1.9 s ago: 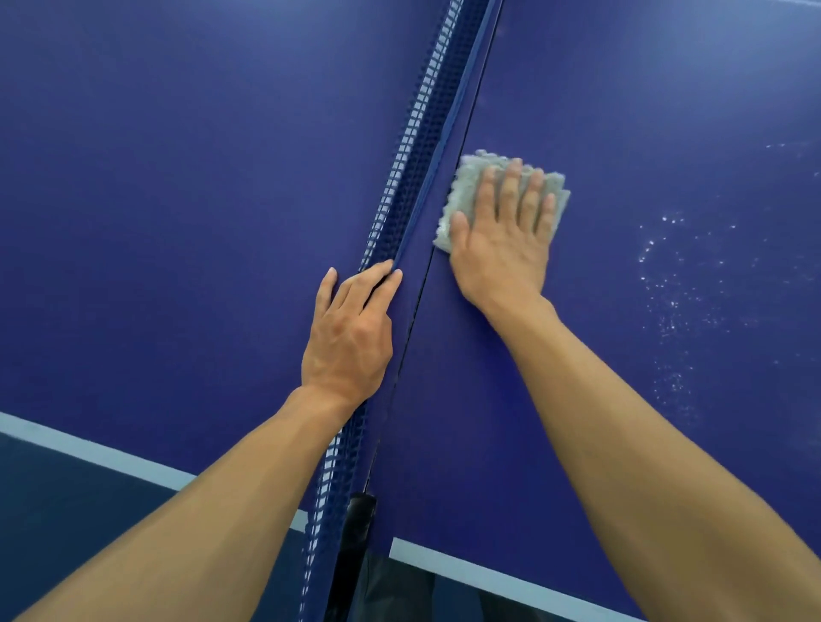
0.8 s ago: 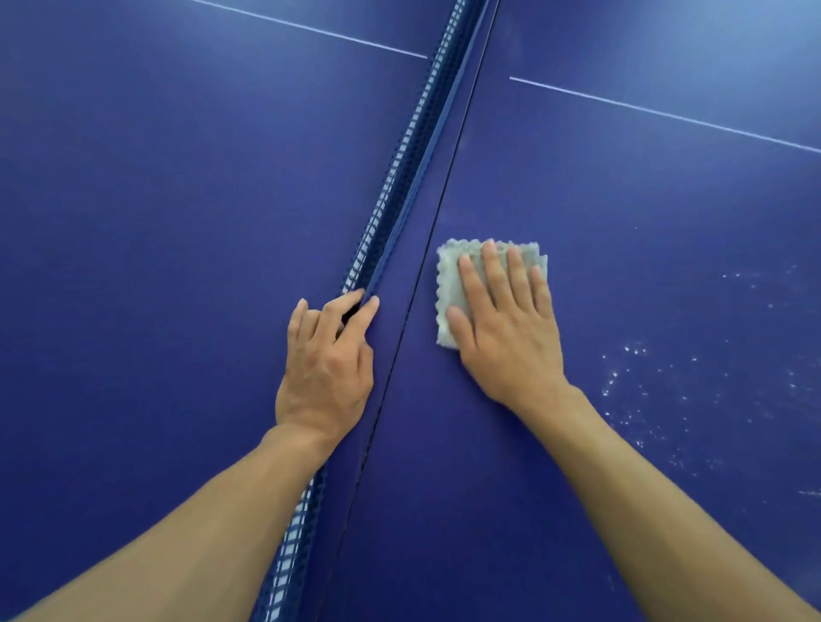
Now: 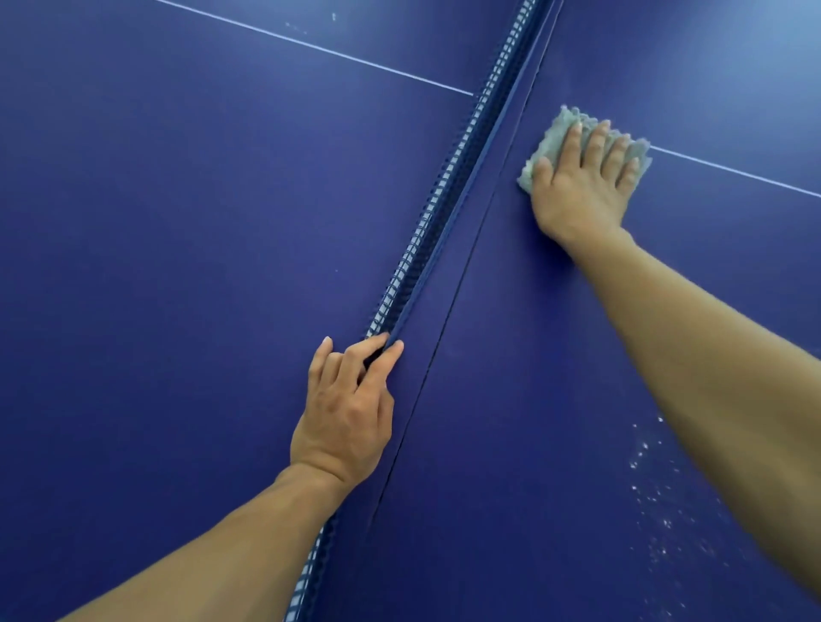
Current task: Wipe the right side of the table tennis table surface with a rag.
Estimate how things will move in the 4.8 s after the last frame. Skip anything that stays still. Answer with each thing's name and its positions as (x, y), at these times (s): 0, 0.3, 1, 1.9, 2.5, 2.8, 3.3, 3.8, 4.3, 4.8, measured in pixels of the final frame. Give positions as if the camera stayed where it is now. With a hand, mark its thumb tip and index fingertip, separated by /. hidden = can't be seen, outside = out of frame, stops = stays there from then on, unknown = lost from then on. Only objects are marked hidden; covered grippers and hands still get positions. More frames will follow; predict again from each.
light grey rag with scalloped edges: (584, 159) (499, 333) (517, 532) outside (681, 608) outside outside (645, 447) outside outside
left hand: (374, 377)/(388, 342) (372, 377)/(385, 341) (375, 382)/(392, 348) outside/(495, 559) outside/(495, 561) outside/(495, 557) outside/(492, 561) (466, 618)/(466, 558) (435, 616)/(446, 562) (439, 619)/(452, 571)
right hand: (548, 161)/(583, 130) (464, 354)/(480, 298) (471, 553)/(496, 484) outside (619, 616)/(675, 560) outside/(702, 597) outside/(631, 594) (592, 461)/(626, 402) outside outside

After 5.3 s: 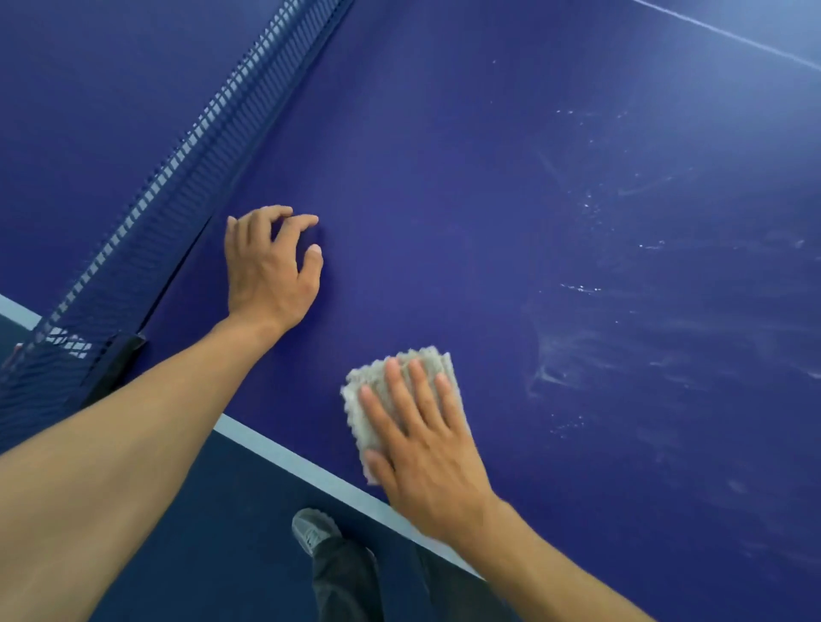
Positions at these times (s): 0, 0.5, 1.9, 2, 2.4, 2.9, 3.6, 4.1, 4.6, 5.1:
light grey rag with scalloped edges: (403, 410) (583, 271) (547, 119) (464, 152) (555, 147) (472, 129) (464, 94) (381, 273) (507, 445) (380, 219)
left hand: (309, 246)/(304, 222) (395, 200)/(384, 166) (384, 195)/(384, 163) (376, 194)/(375, 158) (375, 197)/(374, 162) (376, 195)/(376, 166) (376, 197)/(376, 166) (324, 184)/(342, 166) (335, 287)/(340, 261) (298, 278)/(303, 245)
right hand: (374, 444)/(375, 383) (539, 289)/(560, 241) (508, 123)/(547, 93) (431, 164)/(450, 122) (515, 166)/(538, 127) (444, 149)/(452, 109) (438, 116)/(439, 78) (361, 293)/(351, 255) (475, 461)/(478, 408) (347, 237)/(352, 195)

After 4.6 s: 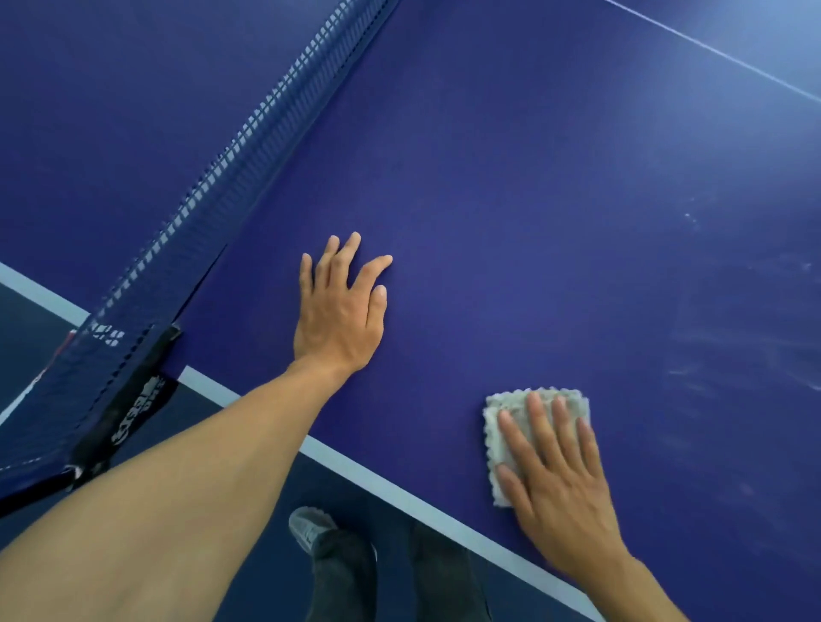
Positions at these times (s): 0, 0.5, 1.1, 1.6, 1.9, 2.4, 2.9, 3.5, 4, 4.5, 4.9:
light grey rag with scalloped edges: (538, 445) (420, 222) (456, 439) (454, 371) (637, 553) (615, 378) (710, 291) (723, 167) (739, 130) (719, 158) (619, 112)
left hand: (375, 287)/(377, 261) (343, 277)/(347, 245) (339, 337)/(345, 299) (366, 335)/(376, 301) (387, 331)/(380, 297) (509, 303)/(504, 269) (532, 216)/(522, 181) (531, 209)/(520, 179) (528, 212)/(518, 180) (527, 211)/(518, 179) (520, 207)/(511, 175)
right hand: (507, 460)/(508, 410) (389, 238)/(393, 197) (429, 461)/(431, 408) (422, 389)/(437, 339) (593, 548)/(625, 502) (577, 380)/(603, 339) (669, 281)/(720, 261) (691, 158)/(741, 148) (708, 119)/(753, 109) (679, 166)/(697, 131) (595, 131)/(589, 98)

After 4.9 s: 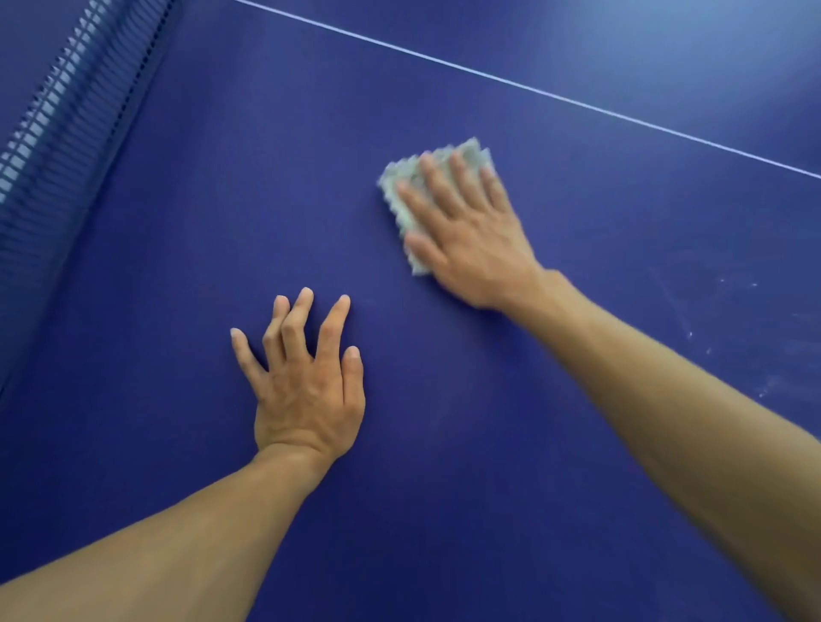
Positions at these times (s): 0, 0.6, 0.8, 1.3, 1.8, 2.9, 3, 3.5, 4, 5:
light grey rag with scalloped edges: (440, 203) (550, 378) (433, 545) outside outside (679, 591) (736, 607) (650, 461) (637, 324) (775, 194)
left hand: (343, 348)/(329, 303) (343, 345)/(333, 303) (353, 357)/(337, 306) (420, 610)/(429, 544) (426, 607)/(427, 544) (549, 484)/(543, 433) stops
right hand: (415, 234)/(405, 187) (505, 384)/(534, 335) (395, 569)/(408, 500) outside outside (628, 601)/(661, 541) (680, 614)/(710, 552) (606, 482)/(623, 420) (596, 348)/(605, 288) (732, 203)/(782, 163)

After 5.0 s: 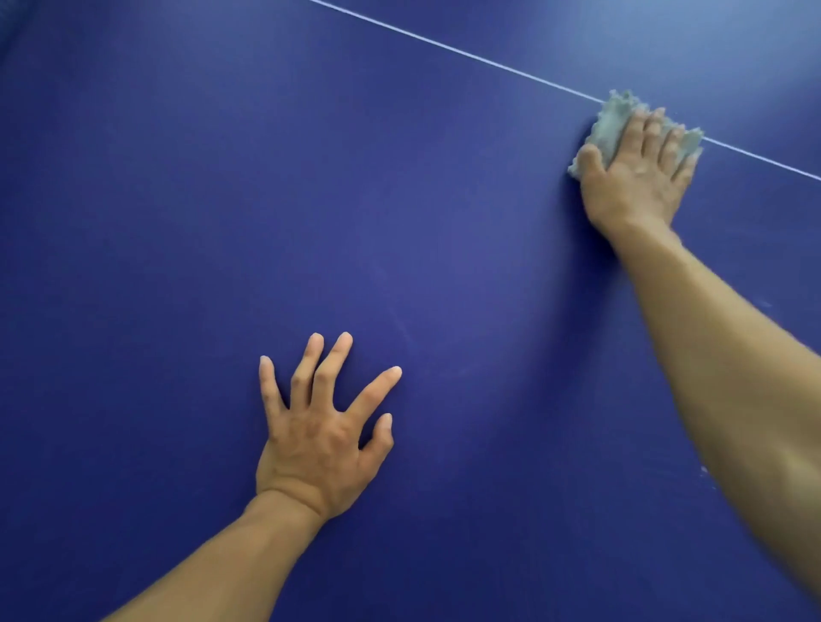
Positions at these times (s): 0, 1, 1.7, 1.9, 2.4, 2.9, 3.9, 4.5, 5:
light grey rag with scalloped edges: (635, 144) (399, 478) outside outside outside outside outside (643, 513) (687, 369)
left hand: (379, 414)/(384, 367) (320, 401)/(325, 358) outside outside outside outside/(512, 564) outside/(505, 558) (549, 384)/(541, 337) (563, 369)/(548, 317)
right hand: (591, 150)/(645, 115) (360, 507)/(372, 436) outside outside outside outside outside/(640, 600) (607, 542)/(607, 477) (645, 375)/(686, 326)

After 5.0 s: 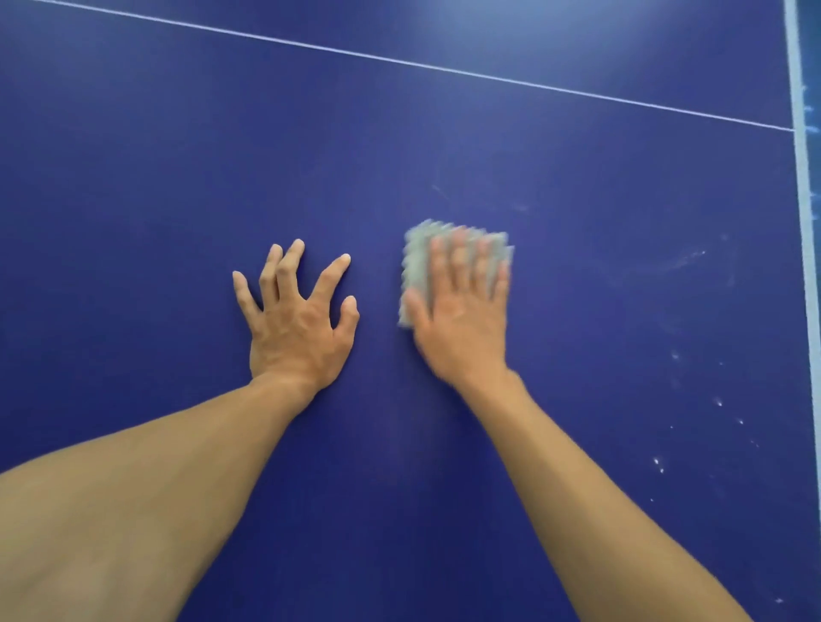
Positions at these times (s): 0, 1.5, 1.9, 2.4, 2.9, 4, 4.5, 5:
light grey rag with scalloped edges: (457, 276) (407, 128) (350, 165) (407, 528) outside (403, 260) (387, 606) outside
left hand: (347, 300)/(334, 258) (348, 297)/(340, 259) (331, 290)/(320, 264) (311, 485)/(310, 446) outside/(353, 609) (268, 556)/(239, 514) (250, 562)/(236, 517) outside/(406, 599)
right hand: (421, 289)/(451, 239) (399, 159)/(379, 111) (341, 189)/(316, 159) (411, 569)/(366, 536) outside/(592, 577) (369, 279)/(370, 229) outside/(348, 600) outside

